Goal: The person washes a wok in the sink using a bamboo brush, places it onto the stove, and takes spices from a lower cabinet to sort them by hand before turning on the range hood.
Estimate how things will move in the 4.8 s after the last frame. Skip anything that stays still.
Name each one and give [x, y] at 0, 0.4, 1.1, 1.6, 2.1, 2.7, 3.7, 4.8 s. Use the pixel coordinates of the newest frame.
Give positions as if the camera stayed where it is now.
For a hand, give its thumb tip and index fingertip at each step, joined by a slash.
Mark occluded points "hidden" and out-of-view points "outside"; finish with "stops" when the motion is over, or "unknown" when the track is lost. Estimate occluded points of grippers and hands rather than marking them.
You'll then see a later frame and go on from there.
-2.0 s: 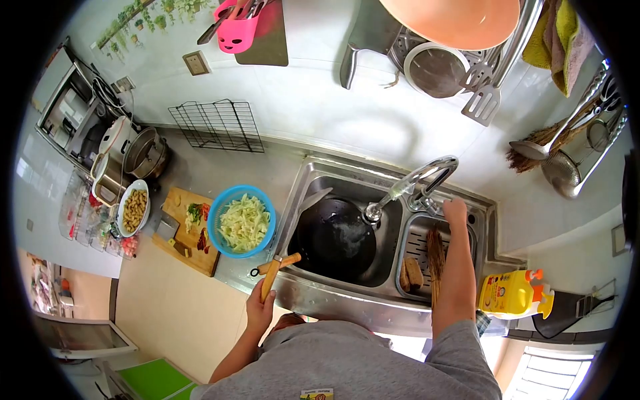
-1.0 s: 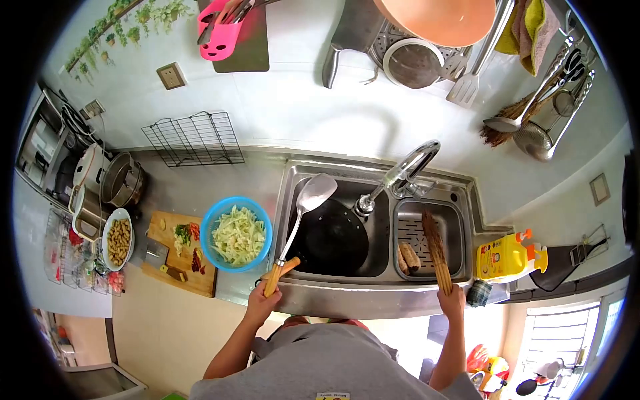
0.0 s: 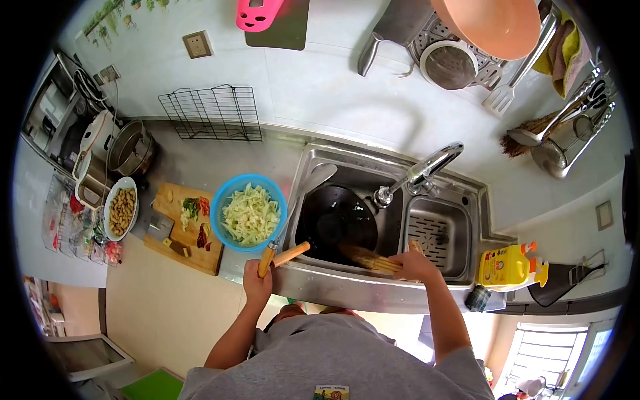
metal spatula with wooden handle: [288, 217] [283, 218] [290, 218] [288, 218] [287, 218] [292, 214] [305, 204] [310, 205]
bamboo wok brush: [370, 260] [362, 219] [371, 256] [355, 233] [349, 227] [357, 240] [396, 233] [380, 230]
left hand: [268, 268]/[264, 266] [268, 269]/[265, 265] [271, 271]/[268, 268] [270, 270]/[268, 267] [271, 270]/[269, 267] [279, 270]/[277, 265] [289, 267]/[286, 262] [291, 267]/[290, 262]
right hand: [400, 273]/[389, 257] [374, 251]/[379, 233] [401, 267]/[391, 252] [377, 262]/[376, 244] [357, 256]/[362, 242] [367, 265]/[368, 253] [392, 255]/[396, 243] [385, 256]/[388, 246]

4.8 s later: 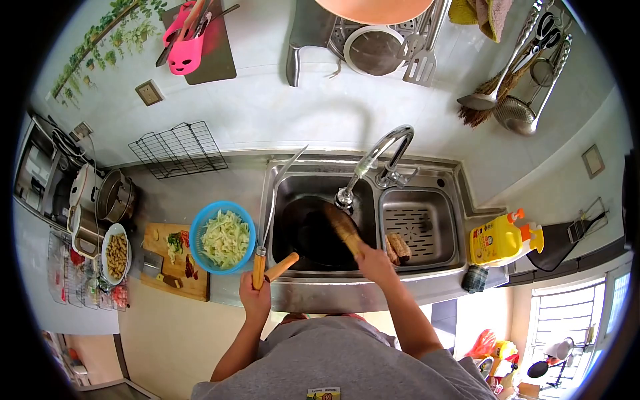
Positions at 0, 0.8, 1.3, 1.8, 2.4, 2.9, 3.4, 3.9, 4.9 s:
black wok with wooden handle: [318, 233] [318, 233] [318, 233] [318, 233] [318, 233] [318, 233] [328, 232] [320, 228] [291, 240]
metal spatula with wooden handle: [270, 220] [269, 220] [269, 220] [268, 222] [271, 222] [282, 217] [304, 222] [268, 234] [248, 293]
bamboo wok brush: [345, 231] [351, 231] [352, 231] [409, 243] [418, 240] [421, 247] stops
left hand: [263, 281]/[261, 277] [261, 280]/[259, 276] [261, 281]/[260, 277] [259, 282]/[257, 277] [259, 283]/[257, 278] [265, 281]/[262, 276] [279, 291]/[278, 286] [253, 302]/[248, 296] [278, 370]/[272, 368]
right hand: [358, 256]/[360, 245] [358, 256]/[363, 246] [360, 254]/[365, 244] [426, 283]/[432, 264] [426, 272]/[435, 256] [300, 266]/[294, 279] [294, 260]/[291, 267] [313, 282]/[313, 285] [353, 360]/[346, 351]

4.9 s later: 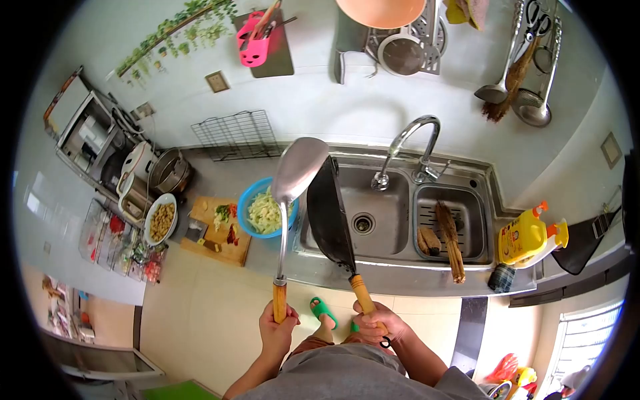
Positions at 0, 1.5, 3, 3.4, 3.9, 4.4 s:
black wok with wooden handle: [329, 211] [145, 393] outside outside stops
metal spatula with wooden handle: [284, 236] outside outside outside stops
left hand: [294, 318]/[288, 313] outside outside outside outside outside
right hand: [368, 319]/[363, 311] outside/[180, 399] outside outside outside outside

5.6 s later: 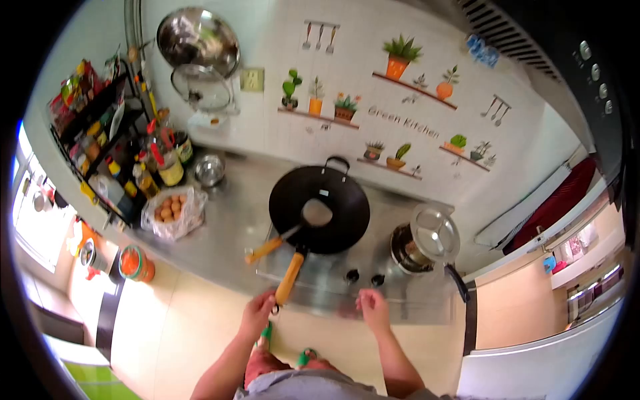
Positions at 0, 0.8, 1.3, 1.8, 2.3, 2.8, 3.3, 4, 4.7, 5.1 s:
left hand: [272, 297]/[274, 293] [277, 308]/[275, 311] [273, 306]/[272, 310] [264, 308]/[265, 307] stops
right hand: [361, 296]/[359, 294] [356, 272]/[360, 278] [353, 271]/[360, 272] [351, 273]/[362, 273] [352, 277]/[361, 276] [351, 272]/[359, 274] [352, 275]/[355, 272] [353, 274]/[357, 272] [356, 274]/[363, 275] [356, 275]/[358, 271]

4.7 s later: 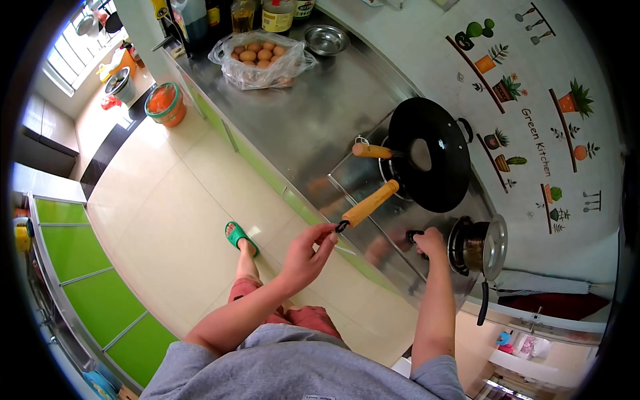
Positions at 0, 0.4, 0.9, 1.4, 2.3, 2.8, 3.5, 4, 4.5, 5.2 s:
metal spatula with wooden handle: [395, 154] [395, 154] [395, 154] [395, 154] [395, 154] [395, 154] [395, 154] [395, 154] [401, 161] [453, 200]
left hand: [335, 238]/[335, 227] [336, 236]/[337, 227] [338, 237]/[339, 227] [337, 247]/[338, 230] [344, 272]/[346, 243] unknown
right hand: [418, 238]/[423, 243] [418, 238]/[419, 235] [414, 234]/[416, 235] [416, 235]/[416, 234] [417, 233]/[418, 233] [419, 236]/[421, 238] [419, 237]/[421, 239] [411, 241]/[415, 235] [358, 186]/[372, 152] [483, 262]/[487, 264]

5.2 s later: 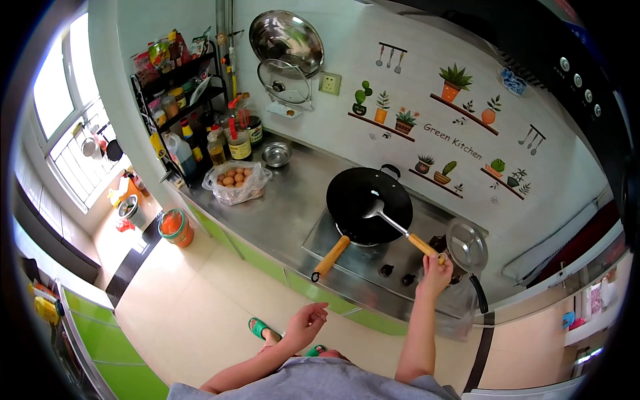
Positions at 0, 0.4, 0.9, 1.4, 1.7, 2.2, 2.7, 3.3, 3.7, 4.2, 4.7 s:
metal spatula with wooden handle: [396, 226] [393, 232] stops
left hand: [322, 318]/[325, 306] [330, 315]/[334, 304] [326, 305]/[328, 296] [268, 306]/[267, 291] [256, 301]/[259, 283] [208, 287]/[212, 284] [185, 270]/[188, 266] [194, 201]/[195, 199] [217, 177]/[206, 168] [218, 180]/[216, 183] [211, 186]/[212, 190]
right hand: [434, 254]/[441, 255] [423, 265]/[427, 267] [416, 276]/[425, 271] [427, 291]/[434, 285] [418, 295]/[414, 296] [333, 273]/[335, 276] [269, 231]/[271, 230] [266, 181]/[268, 178] [249, 173]/[269, 166] [251, 179]/[261, 180] [249, 174]/[253, 175]

